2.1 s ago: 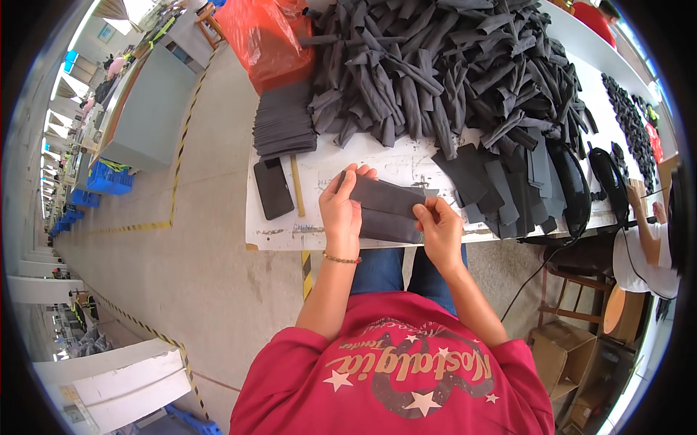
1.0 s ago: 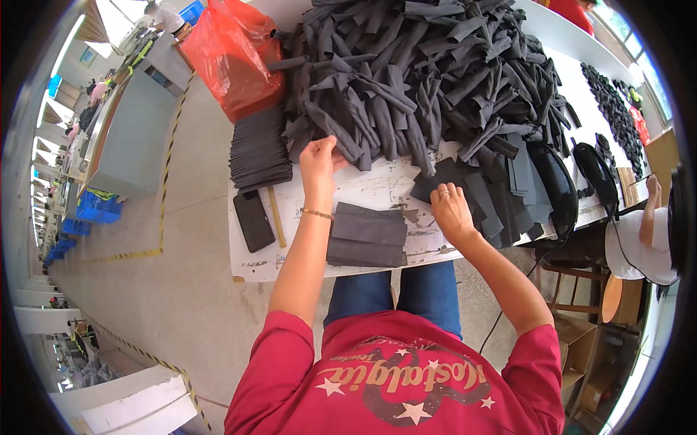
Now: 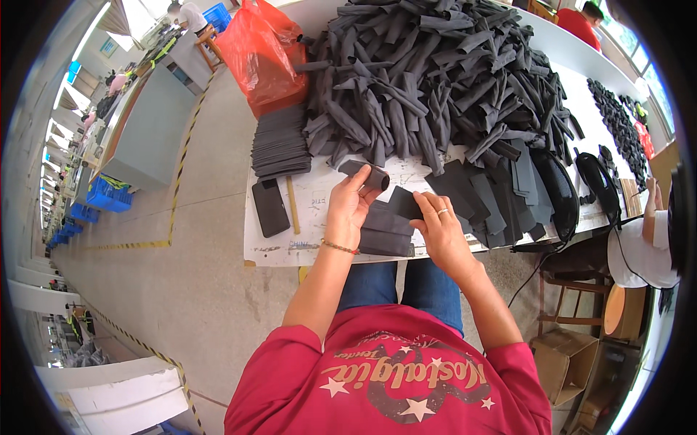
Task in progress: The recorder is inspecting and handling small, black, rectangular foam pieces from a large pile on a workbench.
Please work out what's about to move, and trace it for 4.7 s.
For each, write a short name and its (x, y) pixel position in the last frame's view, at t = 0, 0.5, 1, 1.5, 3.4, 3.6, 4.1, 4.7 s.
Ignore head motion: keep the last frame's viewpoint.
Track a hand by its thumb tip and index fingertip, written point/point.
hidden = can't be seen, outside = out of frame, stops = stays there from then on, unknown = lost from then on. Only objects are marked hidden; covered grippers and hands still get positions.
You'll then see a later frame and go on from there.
dark gray fabric sleeve: (365, 174) (368, 178) (369, 178) (373, 180) (346, 199) (347, 196) (355, 199) (358, 198)
left hand: (366, 166)/(370, 168) (374, 168)/(378, 170) (378, 168)/(382, 170) (384, 172)/(388, 171) (351, 177)/(366, 178) (339, 166)/(351, 169) (357, 180)/(374, 179) (350, 178)/(366, 174)
right hand: (416, 222)/(420, 193) (427, 212)/(418, 194) (435, 212)/(423, 194) (435, 210)/(426, 190) (396, 230)/(399, 224) (405, 235)/(407, 229) (395, 229)/(399, 222) (400, 224)/(400, 219)

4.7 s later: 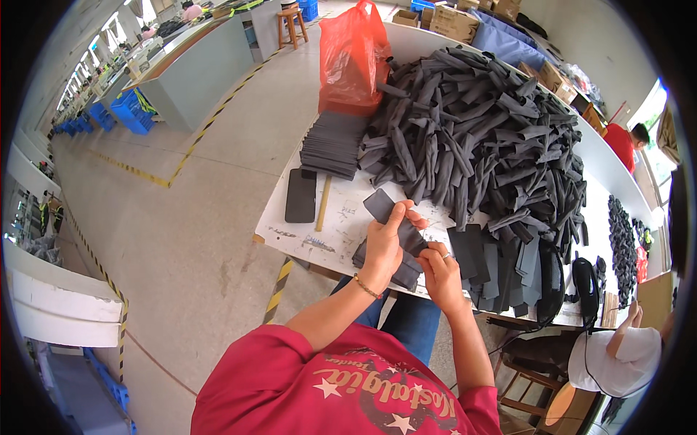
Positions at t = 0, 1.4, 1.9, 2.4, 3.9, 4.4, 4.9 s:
dark gray fabric sleeve: (396, 222) (395, 225) (395, 229) (387, 226) (431, 223) (422, 228) (409, 236)
left hand: (399, 202)/(411, 204) (386, 199)/(402, 194) (387, 201)/(401, 200) (383, 197)/(396, 197) (423, 256)/(420, 260) (417, 236)/(416, 238) (399, 228)/(400, 231)
right hand: (421, 259)/(424, 255) (426, 252)/(434, 254) (431, 258)/(428, 265) (418, 255)/(418, 255) (438, 250)/(432, 245) (429, 255)/(422, 251) (425, 255)/(419, 252)

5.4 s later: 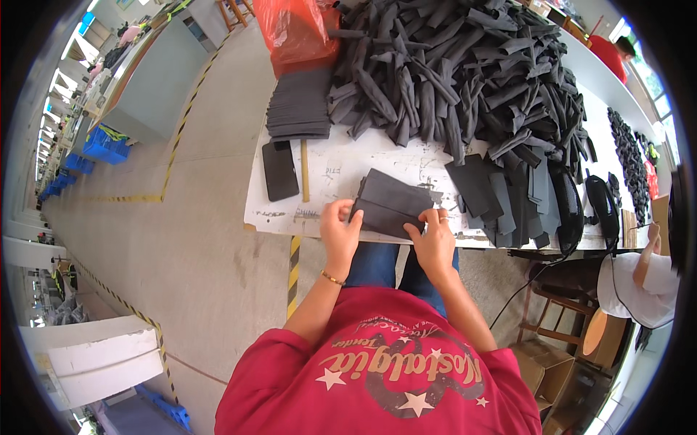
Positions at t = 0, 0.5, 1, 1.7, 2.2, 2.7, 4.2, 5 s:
dark gray fabric sleeve: (376, 96) (376, 96) (377, 113) (402, 157) (396, 154) (404, 151) (373, 160) (380, 172)
black rectangular foam insert: hidden (451, 183) (460, 186) (449, 193) (444, 182) (431, 188) (420, 190) (422, 201)
left hand: (357, 210)/(350, 203) (367, 97)/(367, 98) (376, 114)/(372, 111) (404, 151)/(405, 146) (410, 158)/(418, 152) (420, 169)/(421, 169) (408, 154)/(416, 151) (405, 166)/(420, 166)
right hand: (413, 224)/(427, 220) (457, 203)/(460, 201) (469, 197)/(475, 195) (437, 183)/(439, 184) (437, 174)/(432, 177) (430, 207)/(449, 170) (411, 199)/(424, 178) (421, 212)/(429, 199)

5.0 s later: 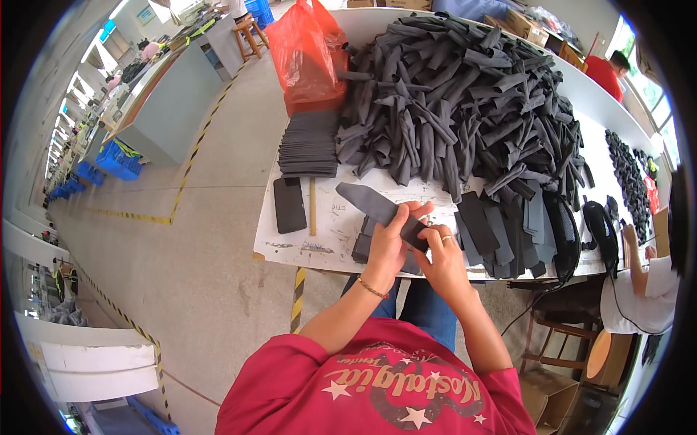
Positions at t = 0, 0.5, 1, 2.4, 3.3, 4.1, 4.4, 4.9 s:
dark gray fabric sleeve: (380, 210) (392, 211) (387, 214) (388, 220) (397, 233) (397, 233) (397, 233) hidden
dark gray fabric sleeve: hidden hidden hidden hidden hidden (383, 173) (376, 189) (381, 193)
black rectangular foam insert: hidden hidden hidden hidden (467, 228) (466, 217) (453, 219) (418, 231)
left hand: (403, 204)/(417, 204) (393, 194)/(407, 190) (388, 200)/(401, 196) (355, 195)/(365, 191) (384, 164)/(383, 163) (386, 177)/(389, 175) (381, 184)/(384, 184) (389, 186)/(392, 188)
right hand: (418, 247)/(424, 234) (424, 250)/(429, 245) (417, 248)/(422, 243) (419, 233)/(425, 229) (468, 232)/(481, 224) (469, 226)/(470, 218) (451, 234)/(462, 212) (427, 249)/(433, 225)

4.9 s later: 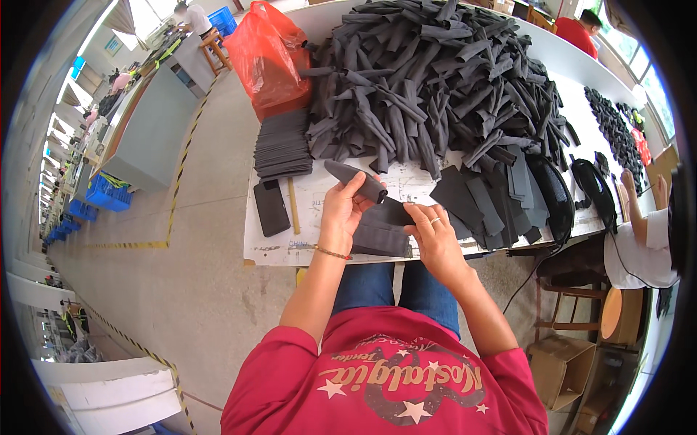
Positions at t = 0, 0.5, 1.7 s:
dark gray fabric sleeve: (356, 181) (362, 184) (353, 200)
left hand: (362, 173)/(367, 174) (369, 178)/(373, 179) (364, 186)/(381, 179)
right hand: (409, 229)/(410, 204) (424, 217)/(413, 198) (400, 231)/(404, 222)

